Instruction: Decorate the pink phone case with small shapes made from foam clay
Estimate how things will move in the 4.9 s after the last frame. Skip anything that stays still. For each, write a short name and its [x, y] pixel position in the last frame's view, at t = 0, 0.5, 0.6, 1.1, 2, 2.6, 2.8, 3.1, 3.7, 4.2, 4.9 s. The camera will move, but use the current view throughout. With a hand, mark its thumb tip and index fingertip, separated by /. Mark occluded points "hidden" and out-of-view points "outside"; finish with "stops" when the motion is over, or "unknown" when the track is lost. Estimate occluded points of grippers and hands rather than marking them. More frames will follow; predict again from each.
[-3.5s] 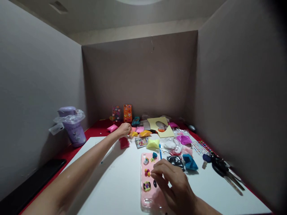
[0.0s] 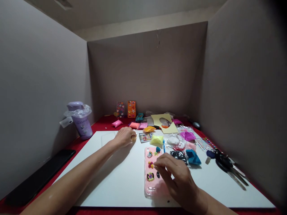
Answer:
tiny piece of yellow foam clay: [152, 165] [158, 162] [158, 161] [153, 164] [148, 169] [149, 168] [149, 167] [148, 167] [153, 164] [151, 162] [151, 165]
left hand: [134, 137]/[135, 139] [134, 135]/[134, 135] [135, 135]/[135, 135] [141, 148]/[144, 149] [141, 151]/[146, 149] [142, 151]/[144, 149] [142, 151]/[144, 150] [142, 151]/[144, 149] [147, 156]/[146, 163] [150, 159]/[147, 171] [153, 165]/[151, 172]
right hand: [160, 166]/[156, 170] [162, 165]/[162, 173] [163, 165]/[164, 175] [157, 167]/[155, 171] [155, 172]/[150, 175] [155, 171]/[150, 174] [155, 172]/[148, 172] [156, 172]/[148, 171] [159, 169]/[152, 166] [154, 169]/[151, 164] [156, 169]/[151, 169]

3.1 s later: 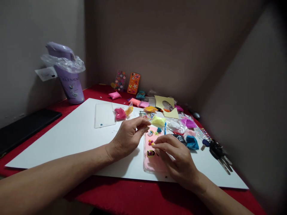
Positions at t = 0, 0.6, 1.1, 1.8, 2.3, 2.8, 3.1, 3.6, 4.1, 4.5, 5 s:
tiny piece of yellow foam clay: [153, 145] [163, 143] [162, 140] [161, 144] [162, 144] [163, 142] [163, 142] [163, 144] [163, 140] [162, 140] [159, 144]
left hand: [149, 128]/[152, 126] [158, 134]/[155, 141] [162, 138]/[155, 149] [164, 145]/[161, 151] [164, 143]/[158, 153] [161, 139]/[155, 147] [159, 139]/[159, 142] [161, 146]/[165, 148] [161, 142]/[161, 146] [159, 138]/[159, 140] [159, 137]/[159, 141]
right hand: [161, 150]/[153, 149] [169, 149]/[165, 145] [163, 148]/[162, 143] [165, 148]/[162, 149] [166, 149]/[163, 149] [168, 146]/[166, 148] [168, 144]/[165, 147] [166, 148]/[162, 151] [168, 143]/[165, 144] [167, 145]/[165, 148] [163, 148]/[162, 150]

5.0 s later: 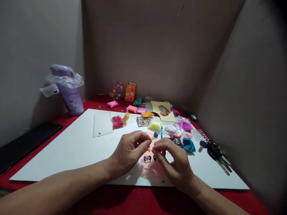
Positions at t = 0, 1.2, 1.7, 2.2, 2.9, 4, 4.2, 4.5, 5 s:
left hand: [151, 142]/[152, 145] [152, 146]/[154, 149] [152, 146]/[154, 149] [152, 146]/[155, 150] [151, 147]/[155, 149] [154, 148]/[156, 154] [156, 148]/[155, 156] [157, 145]/[153, 155] [160, 147]/[153, 157]
right hand: [156, 152]/[155, 153] [154, 153]/[154, 155] [156, 153]/[154, 154] [155, 157]/[156, 159] [151, 157]/[150, 159] [159, 151]/[157, 145] [159, 151]/[155, 148] [160, 150]/[155, 149] [160, 152]/[156, 151]

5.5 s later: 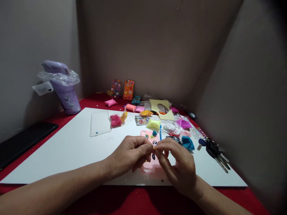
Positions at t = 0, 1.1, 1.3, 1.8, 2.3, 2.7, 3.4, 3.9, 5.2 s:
left hand: [155, 144]/[150, 157] [158, 146]/[152, 154] [158, 146]/[151, 154] [159, 146]/[152, 155] [160, 150]/[153, 153] [157, 149]/[152, 156] [153, 147]/[151, 154] stops

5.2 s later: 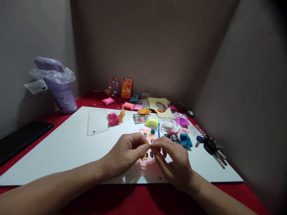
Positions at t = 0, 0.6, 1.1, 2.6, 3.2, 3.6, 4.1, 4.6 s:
tiny piece of yellow foam clay: [150, 145] [153, 143] [156, 141] [152, 147] [152, 147] [152, 145] [150, 141] [149, 144]
left hand: [150, 146]/[148, 153] [150, 143]/[147, 150] [150, 144]/[147, 151] [144, 135]/[141, 139] [146, 137]/[142, 140] [147, 140]/[144, 142] [152, 146]/[149, 150] [153, 144]/[149, 148]
right hand: [155, 151]/[150, 150] [157, 148]/[154, 149] [163, 147]/[160, 154] [155, 152]/[154, 153] [156, 151]/[153, 152] [157, 150]/[154, 152] [156, 147]/[149, 143] [156, 149]/[147, 144]

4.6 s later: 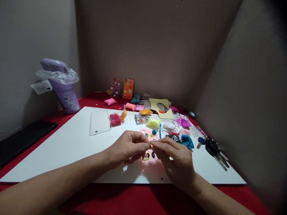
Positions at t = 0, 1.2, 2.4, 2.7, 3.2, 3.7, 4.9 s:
left hand: [154, 144]/[150, 148] [151, 144]/[149, 148] [152, 146]/[150, 150] [151, 145]/[149, 149] [151, 149]/[152, 152] [148, 149]/[150, 154] [153, 148]/[149, 151]
right hand: [157, 149]/[148, 144] [154, 148]/[148, 145] [154, 149]/[151, 150] [156, 150]/[151, 151] [155, 150]/[152, 152] [153, 150]/[151, 154] [158, 147]/[155, 147]

